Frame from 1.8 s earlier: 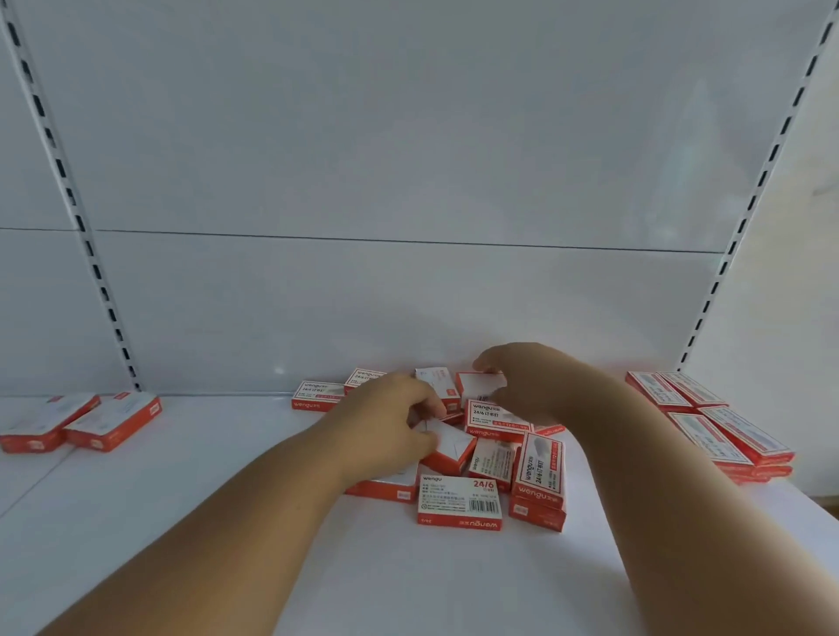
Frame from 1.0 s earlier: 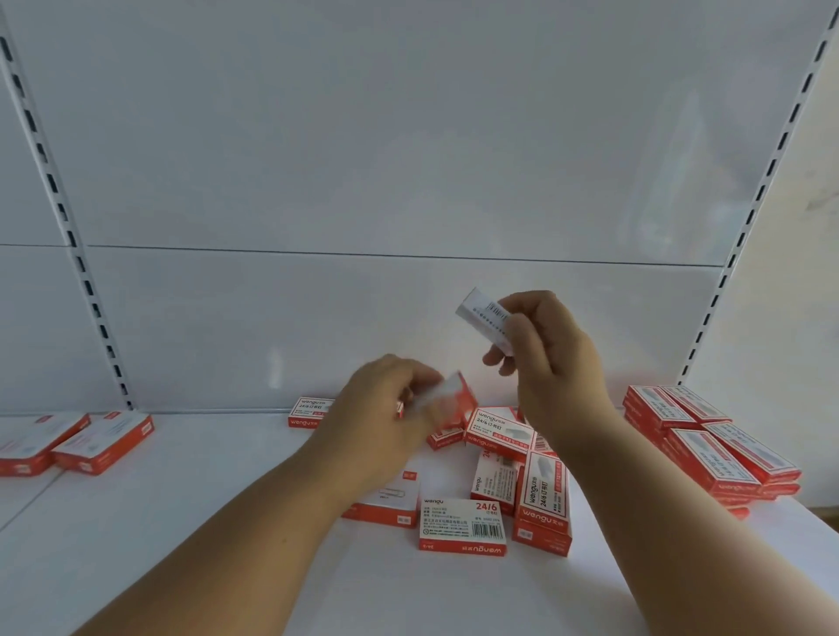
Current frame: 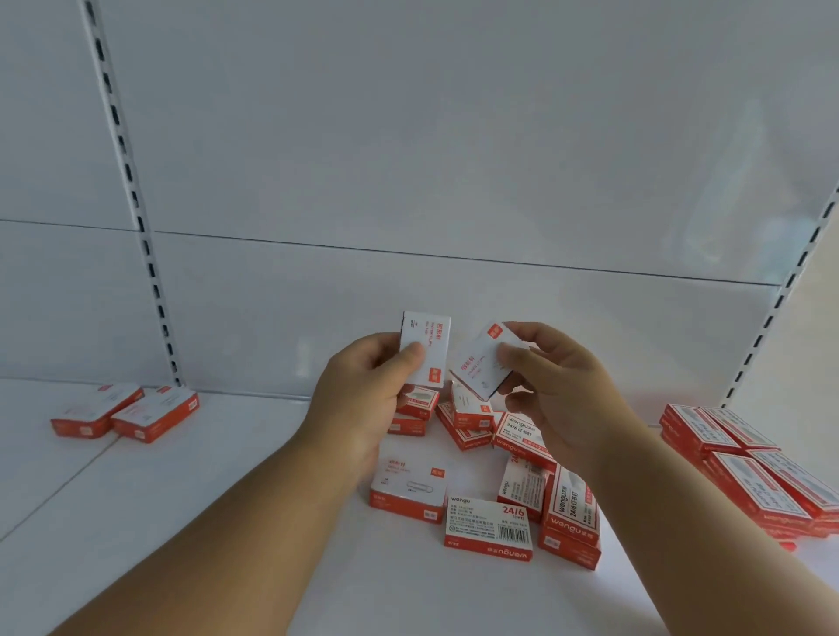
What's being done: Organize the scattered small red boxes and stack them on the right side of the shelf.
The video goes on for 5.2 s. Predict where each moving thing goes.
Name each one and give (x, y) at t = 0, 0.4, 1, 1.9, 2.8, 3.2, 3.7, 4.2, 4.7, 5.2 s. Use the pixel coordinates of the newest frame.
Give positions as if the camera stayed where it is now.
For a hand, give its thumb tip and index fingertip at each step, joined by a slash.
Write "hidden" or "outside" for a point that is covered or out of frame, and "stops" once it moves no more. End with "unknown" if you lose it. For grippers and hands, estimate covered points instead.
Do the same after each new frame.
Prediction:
white and red paper clip box: (425, 348) (284, 376) (45, 455) stops
white and red paper clip box: (488, 359) (367, 357) (109, 452) (107, 461) stops
red and white staple box: (344, 402) (344, 402) (344, 402) hidden (348, 350) (393, 345) (719, 388) (715, 421) (711, 420) (707, 419)
red and white staple box: (417, 400) (417, 400) (417, 400) (417, 400) (422, 349) (464, 318) (800, 358) (754, 422) stops
left hand: (416, 341)/(423, 337) (265, 386)/(268, 369) (36, 446)/(15, 461) (321, 426)/(317, 423) (340, 356)/(336, 339) (386, 354)/(386, 331) (710, 397)/(696, 378) (710, 419)/(692, 424) (635, 410)/(637, 396) (502, 407)/(523, 391)
right hand: (498, 348)/(491, 337) (383, 346)/(379, 340) (123, 435)/(138, 424) (393, 423)/(403, 415) (417, 362)/(422, 357) (456, 341)/(464, 337) (800, 376)/(808, 379) (749, 417)/(774, 423) (670, 394)/(679, 388) (612, 423)/(590, 404)

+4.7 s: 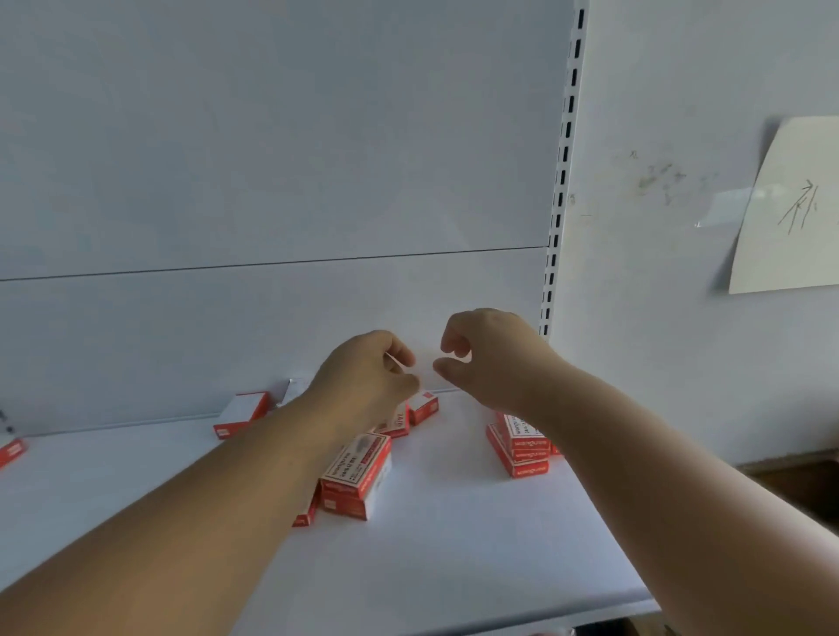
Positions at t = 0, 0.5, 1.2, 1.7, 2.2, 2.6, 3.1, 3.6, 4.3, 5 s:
white and red paper clip box: (243, 413) (243, 413) (243, 413) (247, 404) (224, 334) (231, 340) (236, 337) outside outside outside
white and red paper clip box: hidden (388, 398) (349, 355) (294, 360) (295, 334) (296, 315) (296, 332) outside outside outside
left hand: (417, 375)/(414, 363) (304, 394)/(323, 376) (320, 379)/(322, 355) (265, 412)/(238, 409) (252, 356)/(216, 315) (209, 343)/(239, 337) (219, 339)/(246, 337) outside outside (215, 479)/(245, 432)
right hand: (435, 356)/(444, 350) (412, 391)/(401, 377) (358, 376)/(358, 327) (303, 375)/(301, 333) (307, 360)/(305, 316) (300, 337)/(311, 324) (292, 365)/(303, 324) (7, 400)/(20, 393) outside (304, 420)/(310, 397)

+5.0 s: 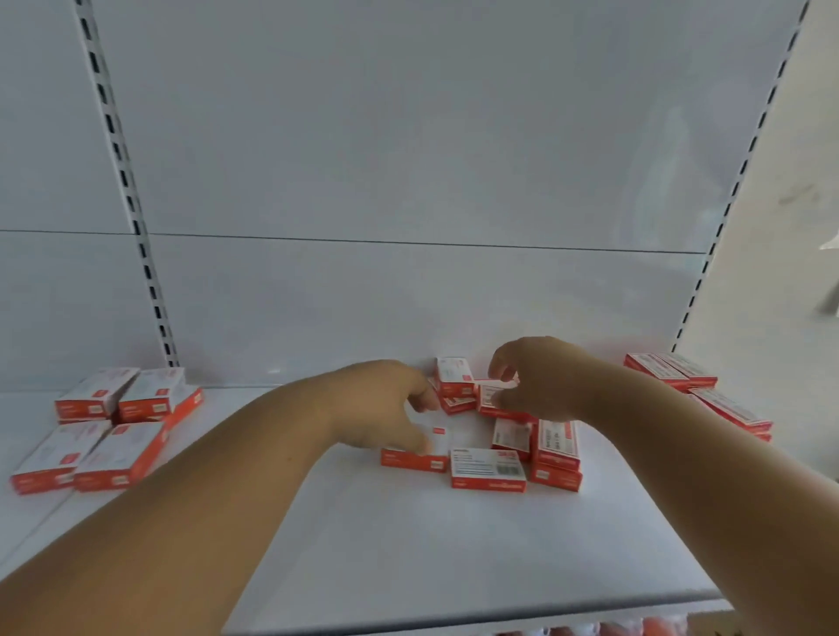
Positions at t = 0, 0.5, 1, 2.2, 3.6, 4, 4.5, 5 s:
red and white staple box: (502, 400) (507, 352) (481, 350) (700, 391) hidden (705, 406) stops
red and white staple box: hidden hidden (537, 386) (805, 369) (739, 399) stops
white and red paper clip box: (501, 392) (501, 392) (501, 392) (501, 392) (501, 392) (501, 392) (490, 381) (498, 333)
left hand: (432, 441)/(438, 401) (490, 355)/(475, 341) (456, 359)/(459, 353) (707, 392)/(702, 380) (561, 381)/(544, 364) (450, 354)/(427, 365) (462, 374)/(453, 374) (438, 372)/(443, 347)
right hand: (493, 395)/(487, 375) (503, 363)/(504, 349) (521, 394)/(557, 412) (794, 371)/(780, 361) (600, 362)/(618, 367) (496, 367)/(494, 360) (486, 388)/(501, 380) (517, 319)/(487, 331)

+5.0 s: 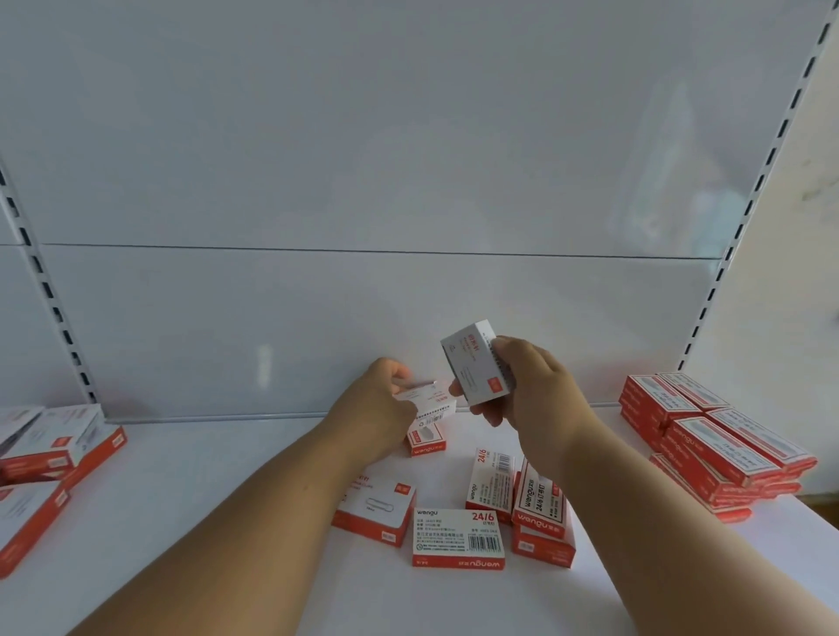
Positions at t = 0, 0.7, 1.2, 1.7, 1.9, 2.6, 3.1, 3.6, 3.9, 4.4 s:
white and red paper clip box: (426, 400) (421, 354) (306, 357) outside outside stops
white and red paper clip box: (475, 362) (485, 354) (397, 354) (9, 471) (12, 500) outside stops
red and white staple box: (425, 437) (425, 437) (425, 437) (425, 437) (425, 437) (426, 436) (427, 436) (423, 420) (426, 419) (425, 373)
red and white staple box: (492, 481) (492, 481) (492, 481) (492, 481) (492, 481) (492, 481) (492, 481) (485, 493) (481, 456) (483, 371)
left hand: (408, 401)/(414, 370) (403, 367)/(400, 342) (282, 371)/(287, 329) outside outside (188, 482)/(194, 465) (431, 427)/(421, 390) (446, 450)/(425, 364) (449, 446)/(433, 362) (432, 410)/(423, 321)
right hand: (497, 344)/(462, 360) (486, 351)/(462, 352) (402, 354)/(412, 338) (0, 437)/(30, 446) (7, 468)/(34, 471) (290, 447)/(288, 454) (473, 461)/(483, 423) (474, 479)/(469, 430) (471, 456)/(459, 409) (476, 408)/(474, 324)

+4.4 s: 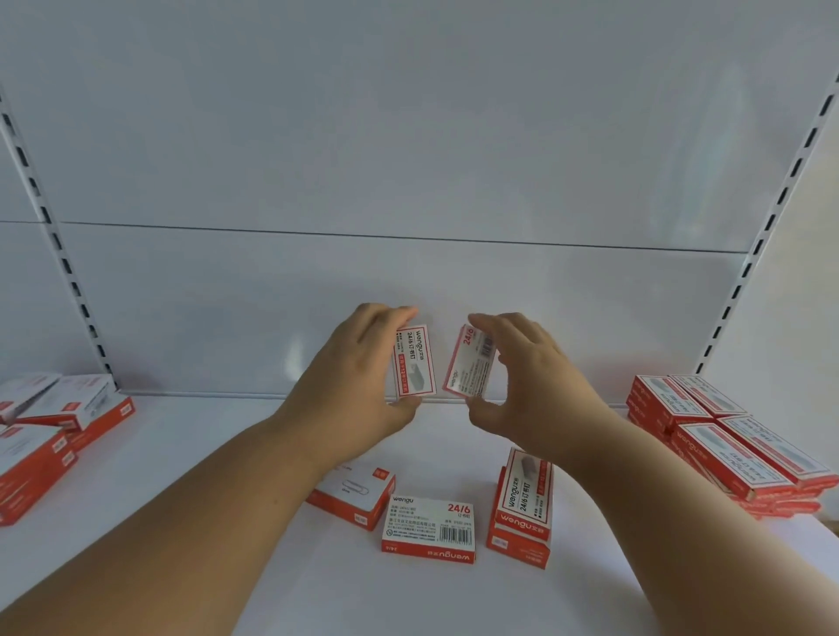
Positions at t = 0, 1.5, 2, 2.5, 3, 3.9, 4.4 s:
red and white staple box: (413, 361) (691, 387) (678, 390) stops
red and white staple box: (471, 361) (769, 369) (720, 384) stops
red and white staple box: (526, 490) (526, 490) (526, 490) (526, 490) (523, 479) (372, 375) (442, 390)
red and white staple box: (429, 528) (429, 528) (429, 528) (429, 528) (429, 528) (454, 453) (527, 417)
left hand: (420, 398)/(414, 308) (722, 418)/(691, 334) (702, 416)/(666, 344) (554, 441)/(555, 373) (451, 520)/(463, 457) (361, 404)/(361, 383) (433, 417)/(432, 399)
right hand: (465, 398)/(468, 313) (772, 389)/(760, 352) (721, 396)/(699, 365) (599, 398)/(591, 352) (507, 523)/(498, 435) (453, 476)/(458, 413) (540, 423)/(492, 410)

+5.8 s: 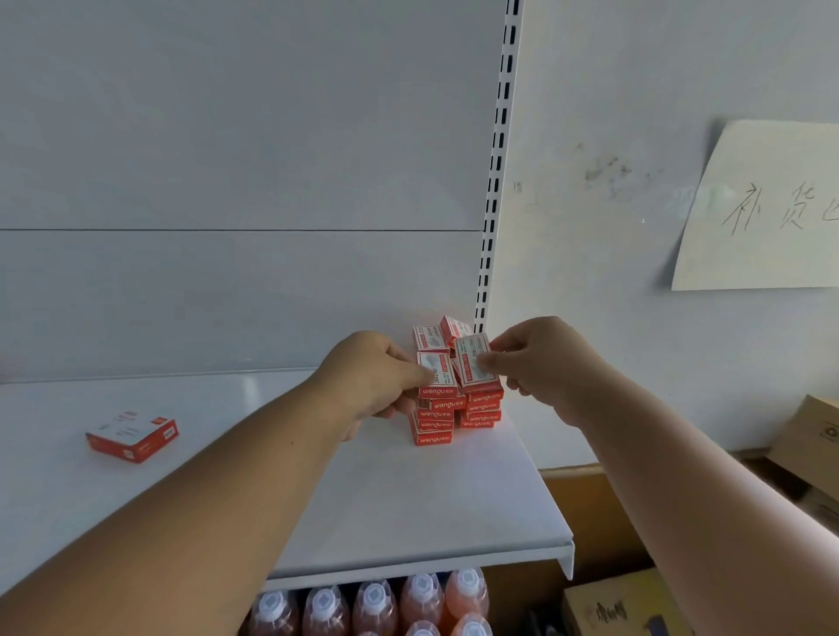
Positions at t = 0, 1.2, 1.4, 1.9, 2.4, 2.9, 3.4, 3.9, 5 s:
red and white staple box: (437, 372) (416, 373) (416, 373) (416, 373) (416, 373) hidden hidden hidden hidden
red and white staple box: (476, 363) (447, 368) (447, 368) (447, 368) (447, 368) hidden hidden hidden hidden
white and red paper clip box: (132, 435) (154, 426) (155, 418) (103, 350) (111, 347) outside outside outside outside
white and red paper clip box: hidden (255, 437) (221, 392) (146, 318) (200, 345) outside outside outside outside
left hand: (432, 371)/(417, 373) (167, 424)/(179, 385) (171, 422)/(174, 379) (153, 377)/(96, 302) (145, 386)/(107, 316) outside outside outside outside
right hand: (476, 353)/(486, 360) (235, 466)/(283, 395) (220, 427)/(252, 346) (137, 332)/(180, 308) (216, 329)/(198, 341) outside/(19, 315) outside outside outside

